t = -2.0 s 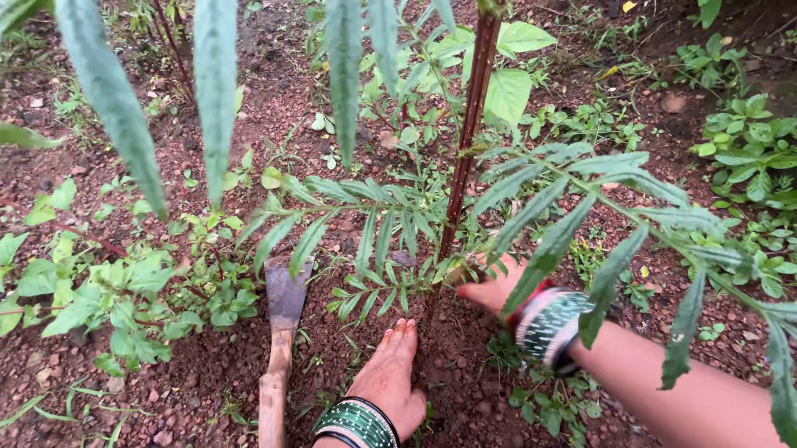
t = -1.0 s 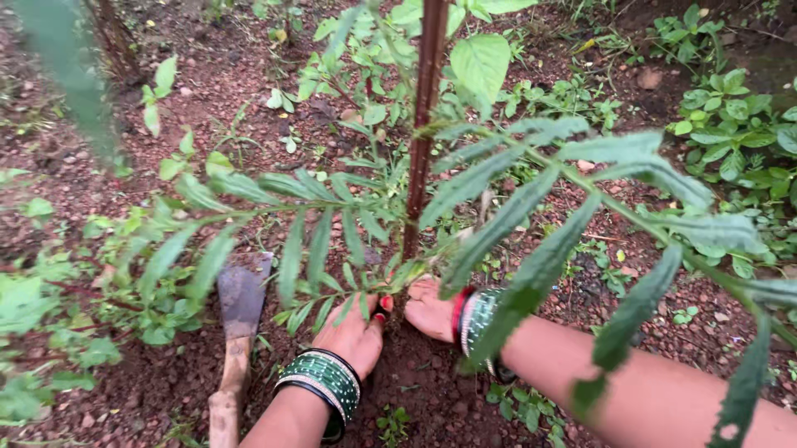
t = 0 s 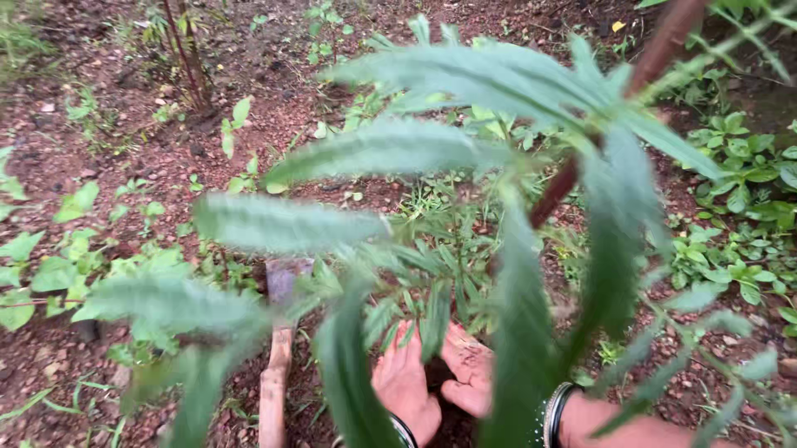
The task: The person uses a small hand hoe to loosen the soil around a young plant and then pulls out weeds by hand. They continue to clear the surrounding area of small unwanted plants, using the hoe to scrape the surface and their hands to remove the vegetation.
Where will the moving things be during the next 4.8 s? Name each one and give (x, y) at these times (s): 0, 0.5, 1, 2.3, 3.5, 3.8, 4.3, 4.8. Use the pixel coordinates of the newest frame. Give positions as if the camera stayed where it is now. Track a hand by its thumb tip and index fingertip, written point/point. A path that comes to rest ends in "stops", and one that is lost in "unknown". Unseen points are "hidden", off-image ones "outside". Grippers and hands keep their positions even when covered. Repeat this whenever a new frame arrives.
left hand: (421, 392)/(413, 329) (436, 412)/(417, 345) (434, 428)/(411, 356) (395, 359)/(384, 307) (405, 397)/(396, 324) (418, 396)/(398, 330) (421, 414)/(415, 348) (377, 350)/(375, 297)
right hand: (449, 391)/(429, 344) (446, 399)/(431, 332) (445, 410)/(435, 332) (451, 397)/(437, 324) (436, 394)/(431, 320) (435, 395)/(432, 320) (450, 402)/(434, 318) (455, 345)/(437, 303)

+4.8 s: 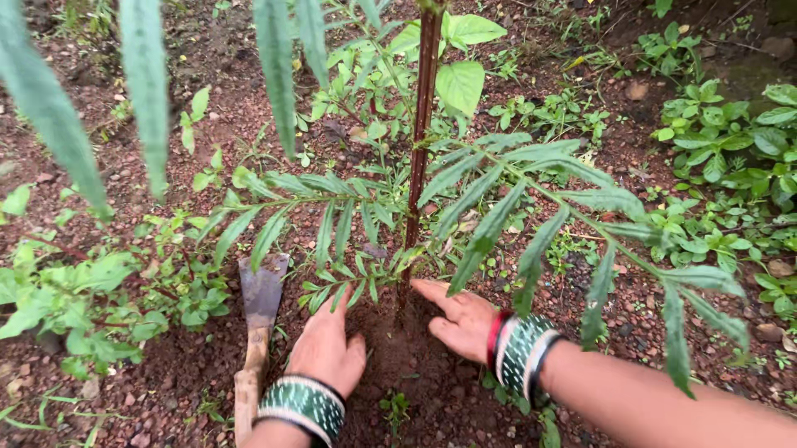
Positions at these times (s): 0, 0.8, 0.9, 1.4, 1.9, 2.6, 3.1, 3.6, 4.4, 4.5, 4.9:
small hand hoe with wooden handle: (257, 343) (257, 343) (257, 343) (257, 343) (256, 342) outside outside hidden hidden hidden hidden
left hand: (356, 340)/(352, 287) (387, 388)/(378, 317) (388, 392)/(381, 321) (348, 360)/(354, 311) (278, 391)/(246, 366) outside outside outside outside outside outside
right hand: (436, 330)/(418, 288) (425, 373)/(411, 305) (423, 378)/(412, 309) (427, 370)/(417, 305) (339, 428)/(359, 388) (156, 427)/(157, 361) outside outside outside outside outside

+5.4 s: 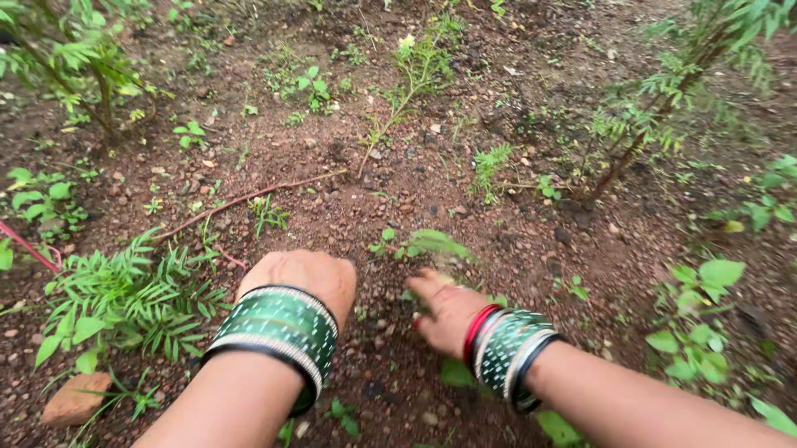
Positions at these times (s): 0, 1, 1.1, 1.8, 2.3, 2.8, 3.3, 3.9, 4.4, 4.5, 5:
small hand hoe with wooden handle: hidden hidden hidden (377, 362) (374, 337) (386, 321) (396, 337) (398, 340) (404, 365) (392, 357) (415, 382)
left hand: (330, 291)/(327, 295) (345, 307)/(315, 295) (343, 316)/(311, 309) (375, 399)/(344, 400) (386, 364)/(362, 339) (399, 346)/(376, 323) (410, 342)/(386, 331) (403, 345)/(379, 339) (419, 390)/(399, 377) (401, 384)/(381, 372) (422, 395)/(398, 389)
right hand: (419, 321)/(411, 281) (423, 299)/(419, 310) (431, 294)/(427, 306) (472, 306)/(465, 291) (486, 297)/(471, 284) (471, 323)/(439, 293) (497, 305)/(485, 293) (472, 329)/(451, 291) stops

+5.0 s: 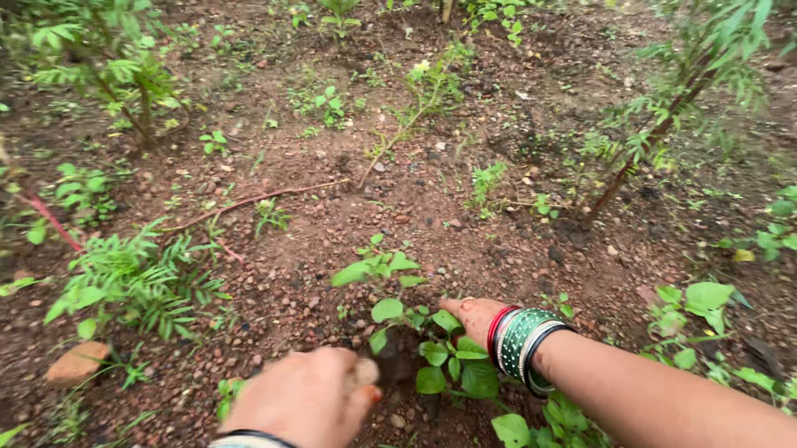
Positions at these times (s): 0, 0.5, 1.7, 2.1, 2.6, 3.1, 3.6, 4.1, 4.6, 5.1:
small hand hoe with wooden handle: (371, 370) (377, 379) (359, 335) (357, 316) (358, 306) (356, 305) (331, 328) hidden hidden hidden
dark flat piece of bark: (432, 408) (432, 408) (540, 169) (527, 177) (512, 185) stops
left hand: (374, 380)/(356, 375) (378, 391)/(362, 391) (355, 326)/(327, 323) (353, 307)/(323, 302) (353, 305)/(324, 293) (350, 299)/(322, 289) (328, 325)/(297, 322) (282, 329)/(267, 311) (286, 312)/(284, 305) (286, 325)/(282, 314)
right hand: (457, 336)/(442, 303) (466, 353)/(453, 329) (528, 235)/(563, 202) (470, 314)/(440, 288) (466, 310)/(466, 309) (484, 266)/(480, 259) (399, 335)/(401, 328) outside outside/(422, 436) (411, 434)/(406, 424)

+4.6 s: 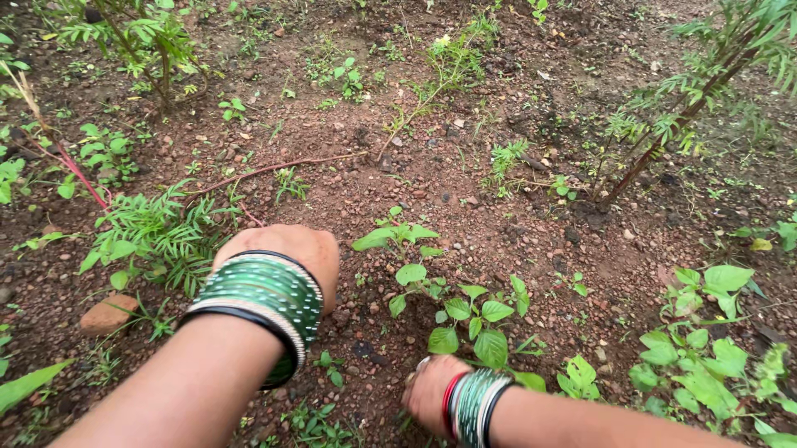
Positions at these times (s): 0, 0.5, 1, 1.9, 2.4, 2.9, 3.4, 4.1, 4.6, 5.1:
small hand hoe with wooden handle: hidden hidden hidden (417, 293) (437, 285) (396, 287) (410, 343) (418, 309) (416, 309) (410, 313)
small grass weed tuft: (406, 419) (411, 417) (483, 172) (483, 185) stops
left hand: (315, 274)/(311, 268) (315, 286)/(309, 276) (312, 290)/(282, 282) (416, 311)/(399, 298) (432, 309)/(425, 287) (394, 308)/(376, 294) (410, 351)/(390, 358) (416, 310)/(386, 307) (416, 308)/(388, 300) (413, 313)/(383, 305)
right hand: (438, 418)/(434, 405) (427, 401)/(421, 392) (506, 191)/(528, 140) (475, 259)/(463, 256) (461, 267)/(456, 264) (470, 308)/(449, 290) (480, 312)/(490, 300) (508, 354)/(512, 352) (512, 356)/(510, 356) (522, 346)/(521, 342)

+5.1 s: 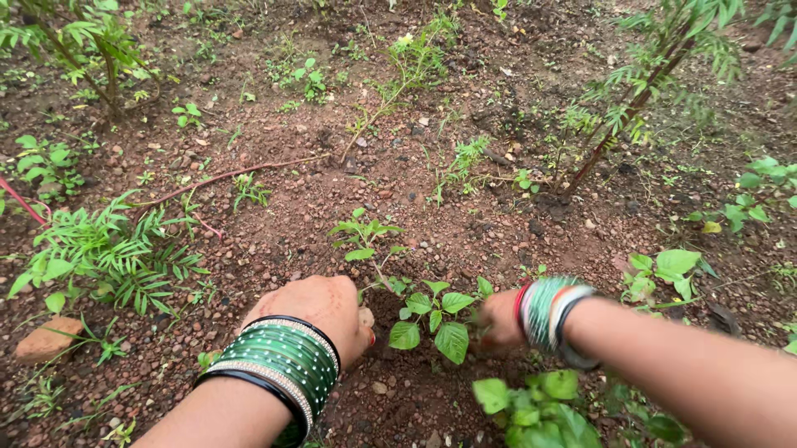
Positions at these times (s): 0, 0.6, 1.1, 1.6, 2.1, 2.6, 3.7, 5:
small hand hoe with wooden handle: (366, 320) (367, 320) (380, 348) (381, 360) (369, 376) hidden (375, 350) (371, 346)
left hand: (368, 319)/(339, 313) (369, 319)/(336, 314) (383, 350)/(347, 360) (381, 374)/(356, 378) (368, 393)/(337, 391) (379, 355)/(364, 344) (379, 352)/(344, 350) (371, 352)/(339, 349)
right hand: (490, 343)/(489, 340) (498, 278)/(508, 263) (470, 343)/(470, 334) (472, 339)/(473, 327) (455, 356)/(454, 336) (431, 370)/(441, 370) (475, 337)/(475, 325) (479, 361)/(479, 354)

